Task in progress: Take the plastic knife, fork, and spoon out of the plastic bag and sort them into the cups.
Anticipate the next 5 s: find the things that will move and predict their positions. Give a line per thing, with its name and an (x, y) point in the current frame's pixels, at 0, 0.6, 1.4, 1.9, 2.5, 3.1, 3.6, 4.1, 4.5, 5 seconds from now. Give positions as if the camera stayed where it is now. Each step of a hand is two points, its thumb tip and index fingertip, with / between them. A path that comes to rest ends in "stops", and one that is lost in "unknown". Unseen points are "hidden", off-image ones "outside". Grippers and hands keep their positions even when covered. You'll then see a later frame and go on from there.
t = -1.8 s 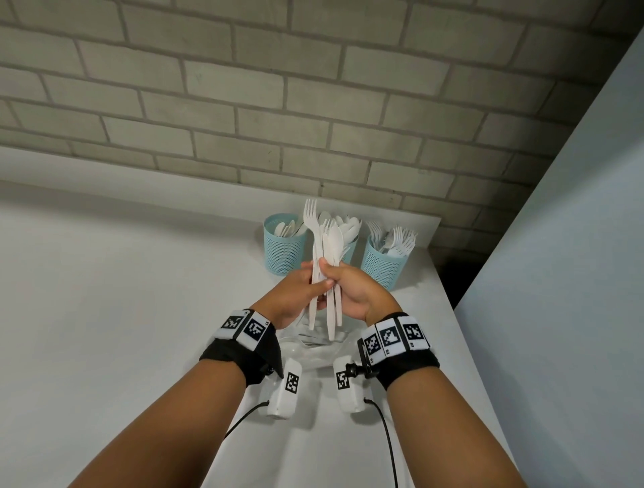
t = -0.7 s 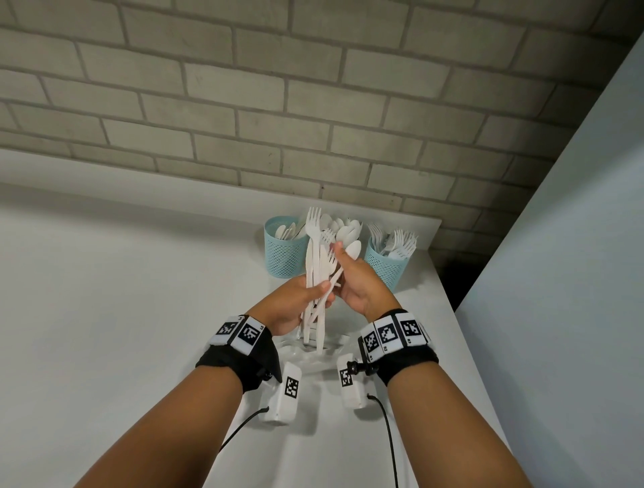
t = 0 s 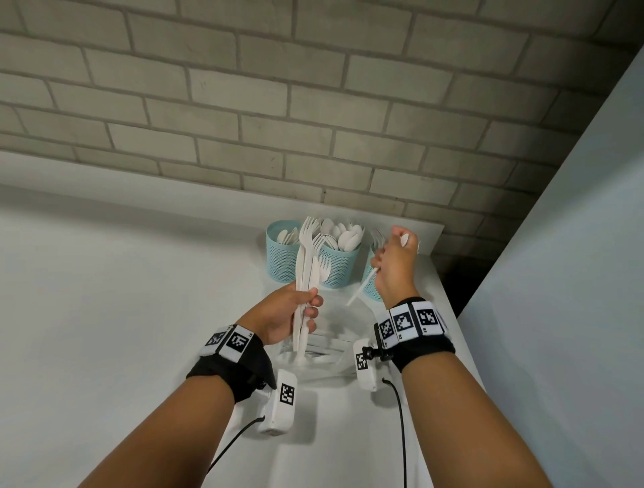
bunch of white plastic cutlery: (304, 289) (296, 279) (301, 285) (301, 286) (303, 294) (303, 293) (307, 300) (310, 308) (314, 305) (307, 303)
white plastic spoon: (374, 272) (357, 218) hidden hidden hidden hidden hidden hidden hidden hidden
bunch of white plastic forks: hidden hidden (307, 240) (364, 211) (344, 270) (349, 269) (343, 253) (344, 261) (342, 262) (337, 253)
left hand: (318, 292)/(321, 282) (312, 269)/(324, 267) (322, 276)/(332, 271) (319, 271)/(330, 272) (314, 267)/(321, 265) (319, 268)/(333, 274) (322, 270)/(339, 278) (321, 276)/(336, 280) (323, 272)/(344, 281) (314, 260)/(327, 283)
right hand: (395, 232)/(392, 227) (385, 176)/(374, 185) (296, 224)/(303, 233) (379, 184)/(376, 184) (315, 253)/(319, 255) (321, 241)/(323, 244) (356, 220)/(345, 221) (359, 209)/(356, 215) (351, 213)/(355, 214) (337, 222)/(349, 217)

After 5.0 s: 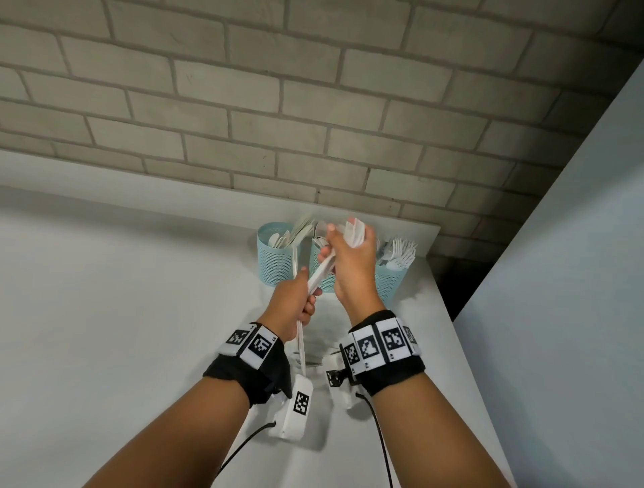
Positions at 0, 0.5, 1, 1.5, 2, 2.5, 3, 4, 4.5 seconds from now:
clear plastic bag: (320, 352) (320, 352) (320, 352) (320, 352) (320, 352) (320, 352) (320, 352) (300, 361) (317, 351)
bunch of white plastic cutlery: (299, 312) (316, 280) (323, 273) (318, 270) (312, 250) (313, 194) (294, 234) hidden hidden
bunch of white plastic forks: (331, 259) (402, 225) hidden hidden hidden hidden hidden hidden hidden
left hand: (306, 266)/(320, 291) (324, 247)/(330, 248) (331, 254)/(344, 247) (328, 252)/(337, 251) (307, 239)/(330, 256) (290, 260)/(296, 260) (308, 313)/(311, 310) (271, 318)/(297, 304) (305, 275)/(314, 277)
right hand: (331, 226)/(343, 221) (447, 176)/(429, 194) (382, 228)/(382, 235) (324, 236)/(341, 247) (317, 217)/(321, 204) (323, 177)/(342, 153) (313, 209)/(302, 213) (308, 353)/(310, 351) (311, 271)/(308, 271)

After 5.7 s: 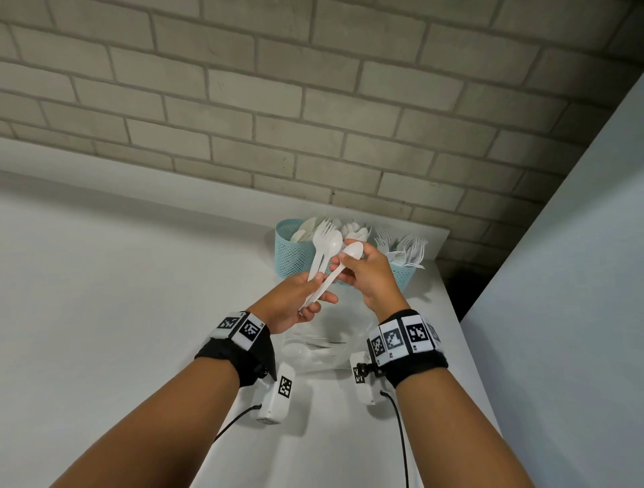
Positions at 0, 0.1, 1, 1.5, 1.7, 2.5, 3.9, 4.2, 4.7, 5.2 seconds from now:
clear plastic bag: (324, 340) (324, 340) (324, 340) (324, 340) (324, 340) (324, 340) (311, 353) (310, 358) (312, 357) (332, 353)
bunch of white plastic cutlery: (321, 257) (323, 258) (332, 248) (327, 236) (324, 233) (395, 224) hidden hidden hidden hidden
white plastic spoons: (335, 274) (336, 275) (355, 255) (372, 225) hidden hidden hidden hidden hidden hidden
bunch of white plastic cutlery: hidden hidden hidden hidden hidden hidden hidden (304, 347) (312, 330) (341, 272)
left hand: (323, 269)/(335, 274) (325, 272)/(338, 279) (336, 261)/(344, 271) (320, 239)/(337, 248) (319, 241)/(335, 247) (324, 268)/(325, 274) (279, 332)/(301, 311) (273, 337)/(300, 314) (276, 332)/(298, 310) (330, 311)/(338, 302)
right hand: (343, 253)/(344, 241) (347, 255)/(348, 240) (370, 224)/(366, 213) (391, 189)/(383, 187) (356, 213)/(344, 224) (427, 193)/(417, 196) (303, 356)/(308, 349) (303, 358)/(305, 351) (318, 341)/(317, 340) (334, 261)/(321, 267)

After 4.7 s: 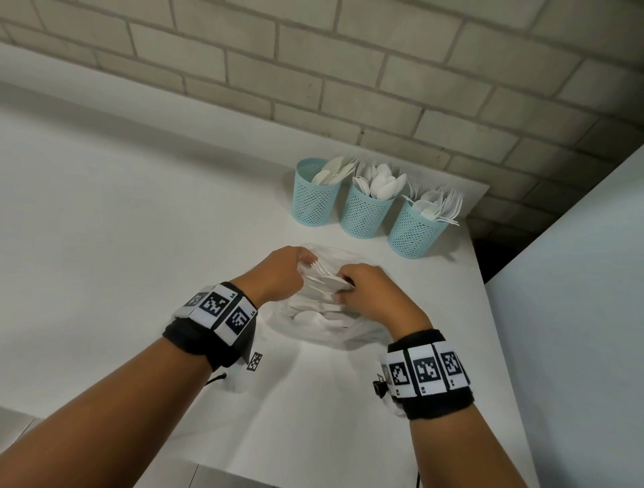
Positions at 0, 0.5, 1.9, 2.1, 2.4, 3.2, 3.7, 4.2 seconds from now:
clear plastic bag: (327, 307) (347, 305) stops
bunch of white plastic cutlery: (330, 280) (369, 220) (331, 209) (335, 206) (330, 206) (329, 222) (346, 218) (343, 216)
white plastic spoon: hidden (382, 223) (420, 158) (394, 169) hidden hidden hidden hidden
white plastic fork: hidden hidden (334, 200) (340, 192) (336, 193) (354, 213) (470, 171) hidden
left hand: (291, 278)/(315, 258) (353, 262)/(361, 253) (341, 216)/(354, 216) (345, 200)/(361, 207) (338, 197)/(356, 204) (349, 208)/(355, 220) (362, 212)/(378, 215) (342, 183)/(373, 213)
right hand: (335, 292)/(335, 290) (362, 207)/(347, 213) (465, 128)/(449, 125) (426, 124)/(415, 124) (375, 171)/(380, 160) (374, 175)/(361, 175) (519, 145)/(518, 110) (438, 179)/(427, 169)

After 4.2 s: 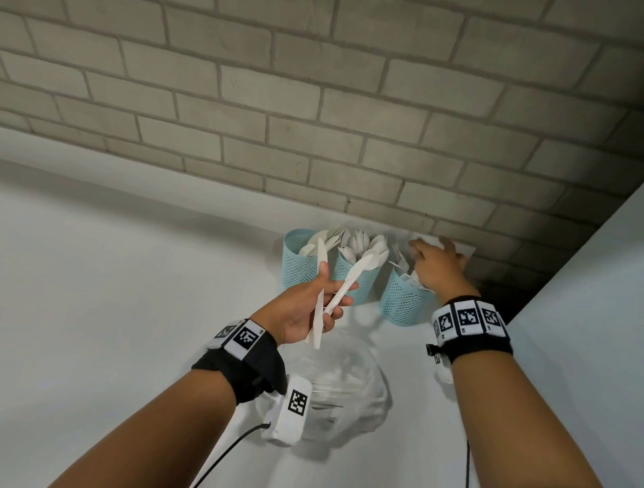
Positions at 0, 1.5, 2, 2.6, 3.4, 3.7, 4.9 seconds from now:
clear plastic bag: (340, 389) (340, 389) (340, 389) (304, 410) (307, 408) (314, 406) (328, 405)
bunch of white plastic cutlery: (327, 292) (309, 247) hidden hidden hidden hidden hidden
bunch of white plastic cutlery: hidden hidden hidden hidden (303, 385) (319, 352) (334, 315)
left hand: (326, 260)/(358, 287) (312, 352)/(306, 348) (295, 366)/(303, 349) (274, 365)/(300, 350) (268, 358)/(295, 346) (275, 367)/(293, 348) (346, 325)/(356, 337)
right hand: (421, 249)/(410, 238) (309, 232)/(313, 230) (316, 353)/(307, 353) (313, 390)/(312, 380) (302, 402)/(317, 390) (323, 373)/(324, 365) (350, 286)/(326, 293)

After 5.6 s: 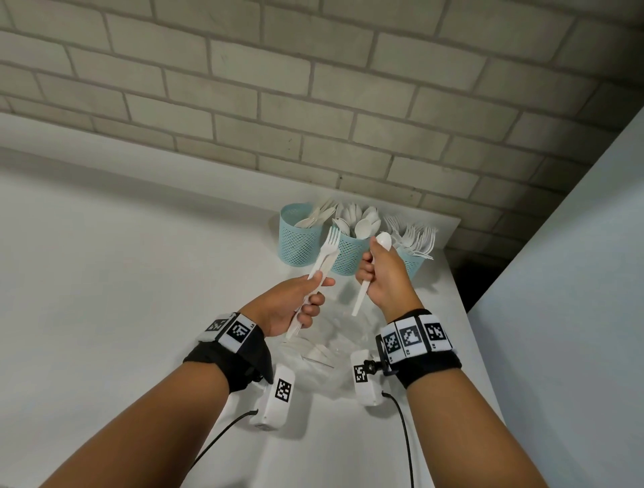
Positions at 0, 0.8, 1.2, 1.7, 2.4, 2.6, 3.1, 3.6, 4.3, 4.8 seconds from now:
bunch of white plastic cutlery: (314, 280) (308, 264) (301, 261) (304, 272) (302, 268) (311, 273) (317, 276) (317, 278) (321, 248) (319, 242)
white plastic fork: (320, 264) (313, 251) (307, 247) (318, 254) (408, 193) (438, 207) hidden hidden hidden hidden
left hand: (321, 272)/(334, 283) (310, 257)/(324, 262) (302, 243)/(322, 256) (322, 263)/(327, 266) (306, 251)/(327, 262) (320, 263)/(334, 258) (330, 267)/(339, 264) (323, 256)/(341, 262) (297, 244)/(319, 267) (285, 245)/(301, 264)
right hand: (371, 241)/(368, 244) (372, 205)/(362, 196) (355, 191)/(354, 186) (330, 226)/(329, 221) (453, 170)/(449, 162) (466, 176)/(463, 168) (408, 228)/(409, 219) (324, 233)/(312, 235) (324, 219)/(321, 220) (328, 212)/(332, 214)

